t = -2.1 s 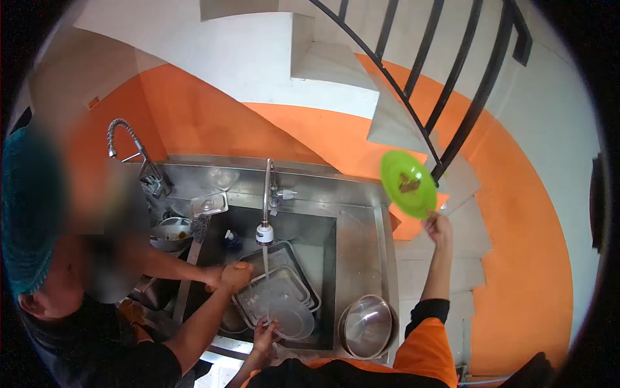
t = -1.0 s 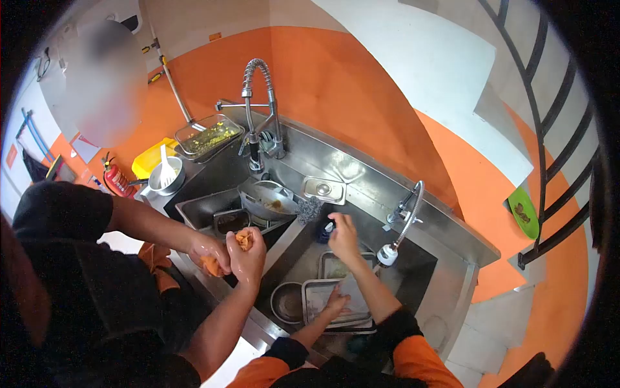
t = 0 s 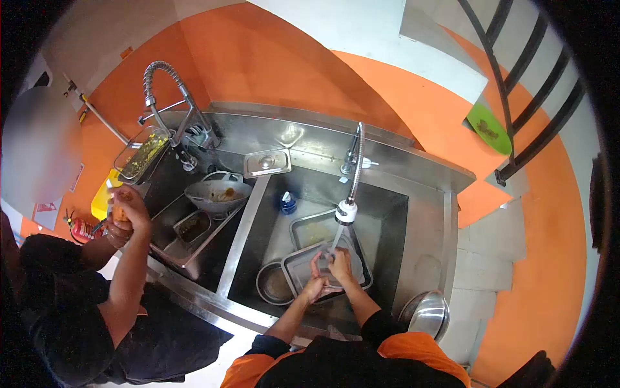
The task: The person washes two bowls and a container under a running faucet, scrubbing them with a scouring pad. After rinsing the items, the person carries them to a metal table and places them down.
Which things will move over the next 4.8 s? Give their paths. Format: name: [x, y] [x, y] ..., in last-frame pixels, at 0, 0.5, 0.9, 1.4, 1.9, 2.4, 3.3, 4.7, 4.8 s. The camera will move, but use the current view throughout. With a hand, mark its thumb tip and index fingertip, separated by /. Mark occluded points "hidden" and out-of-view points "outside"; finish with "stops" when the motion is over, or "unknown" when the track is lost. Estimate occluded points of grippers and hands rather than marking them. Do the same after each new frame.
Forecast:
translucent round plastic container: [337, 267] [334, 270] [330, 273] [318, 277] [318, 282] [329, 283] [315, 277] [333, 274] [328, 275]
steel wool scouring pad: [326, 258] [320, 260] [313, 267] [321, 259] [327, 257] [326, 267] [314, 255] [319, 265] [320, 266]
left hand: [326, 279]/[315, 254] [320, 279]/[312, 257] [318, 280]/[309, 257] [317, 281]/[304, 260] [309, 284]/[298, 264] [321, 281]/[321, 265] [312, 282]/[300, 261] [317, 280]/[312, 260] [319, 282]/[312, 261]
right hand: [328, 255]/[330, 247] [320, 255]/[323, 249] [315, 262]/[316, 256] [323, 247]/[326, 247] [320, 253]/[334, 244] [319, 270]/[322, 259] [307, 254]/[312, 237] [319, 263]/[322, 238] [328, 253]/[335, 228]

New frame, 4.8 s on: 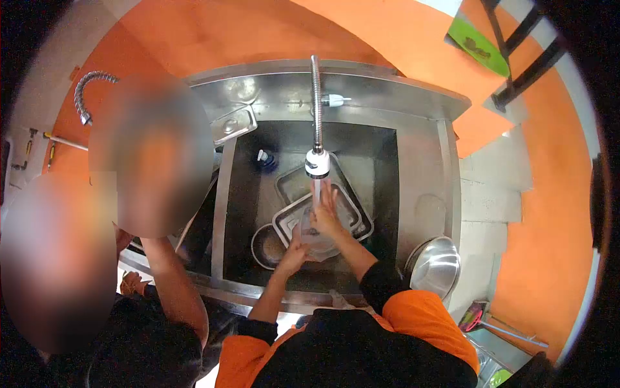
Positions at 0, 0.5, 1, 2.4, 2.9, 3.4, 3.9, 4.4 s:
translucent round plastic container: [319, 234] [315, 236] [312, 225] [312, 239] [308, 232] [300, 229] [306, 232] [299, 220]
steel wool scouring pad: [308, 225] [316, 225] [327, 214] hidden [302, 215] [299, 214] hidden hidden
left hand: [310, 243]/[299, 221] [309, 246]/[301, 224] [303, 242]/[297, 219] [292, 222]/[297, 218] [316, 227]/[312, 217] [311, 226]/[305, 216] [306, 235]/[305, 224] [303, 235]/[297, 226]
right hand: [314, 209]/[315, 181] [319, 217]/[322, 204] [327, 205]/[337, 195] [320, 214]/[317, 210] [295, 210]/[299, 203] [291, 205]/[288, 202] [301, 202]/[307, 199] [305, 194]/[304, 197]

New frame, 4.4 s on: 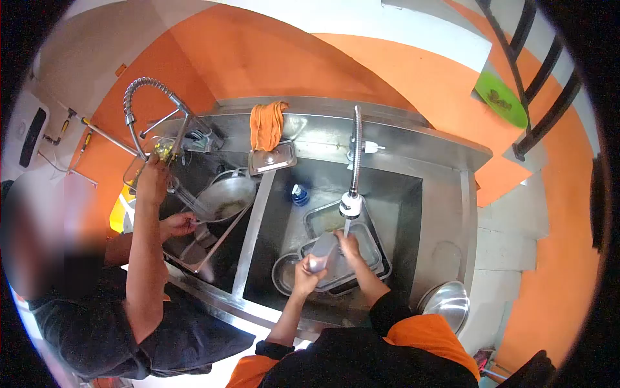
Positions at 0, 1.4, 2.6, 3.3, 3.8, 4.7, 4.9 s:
translucent round plastic container: [325, 254] [352, 242] [341, 264] [354, 288] [468, 290] outside hidden
steel wool scouring pad: hidden [373, 160] [450, 237] [450, 237] [450, 237] hidden hidden
stainless steel bowl: [447, 307] [447, 307] [447, 307] [447, 307] [436, 312] outside outside
stainless steel bowl: [441, 309] [441, 309] [441, 309] [441, 309] [433, 315] outside outside
left hand: [327, 268]/[323, 259] [358, 240]/[359, 232] [308, 265]/[322, 252] [341, 302]/[340, 296] [414, 319]/[420, 303] outside outside
right hand: [333, 231]/[332, 234] [370, 152]/[371, 154] [351, 261]/[362, 258] [353, 289]/[370, 281] [487, 293]/[479, 281] outside outside

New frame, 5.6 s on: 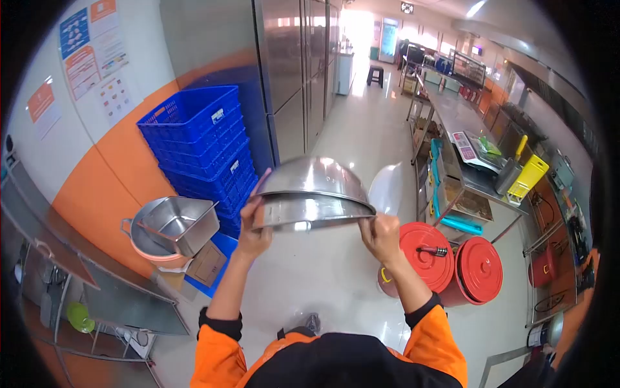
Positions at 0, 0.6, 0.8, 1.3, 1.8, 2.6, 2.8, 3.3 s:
translucent round plastic container: [385, 192] [419, 118] [423, 109] [428, 95] [467, 114] [446, 119] [447, 120] [439, 96]
stainless steel bowl: [310, 212] [369, 97] [367, 100] [405, 87] [446, 98] [443, 110] [445, 109] [444, 103]
stainless steel bowl: [314, 181] [370, 89] [378, 85] [416, 84] [459, 115] [449, 125] stops
left hand: [274, 212]/[266, 191] [357, 94]/[363, 79] [354, 94]/[349, 87] [398, 87]/[400, 85] [440, 94]/[447, 90] [437, 110]/[442, 109] [437, 110]/[443, 109] [404, 109]/[406, 107]
right hand: [359, 215]/[366, 215] [391, 105]/[389, 104] [398, 91]/[396, 92] [425, 87]/[423, 90] [460, 112]/[467, 111] [441, 119]/[443, 113] [440, 121]/[444, 115] [437, 97]/[439, 100]

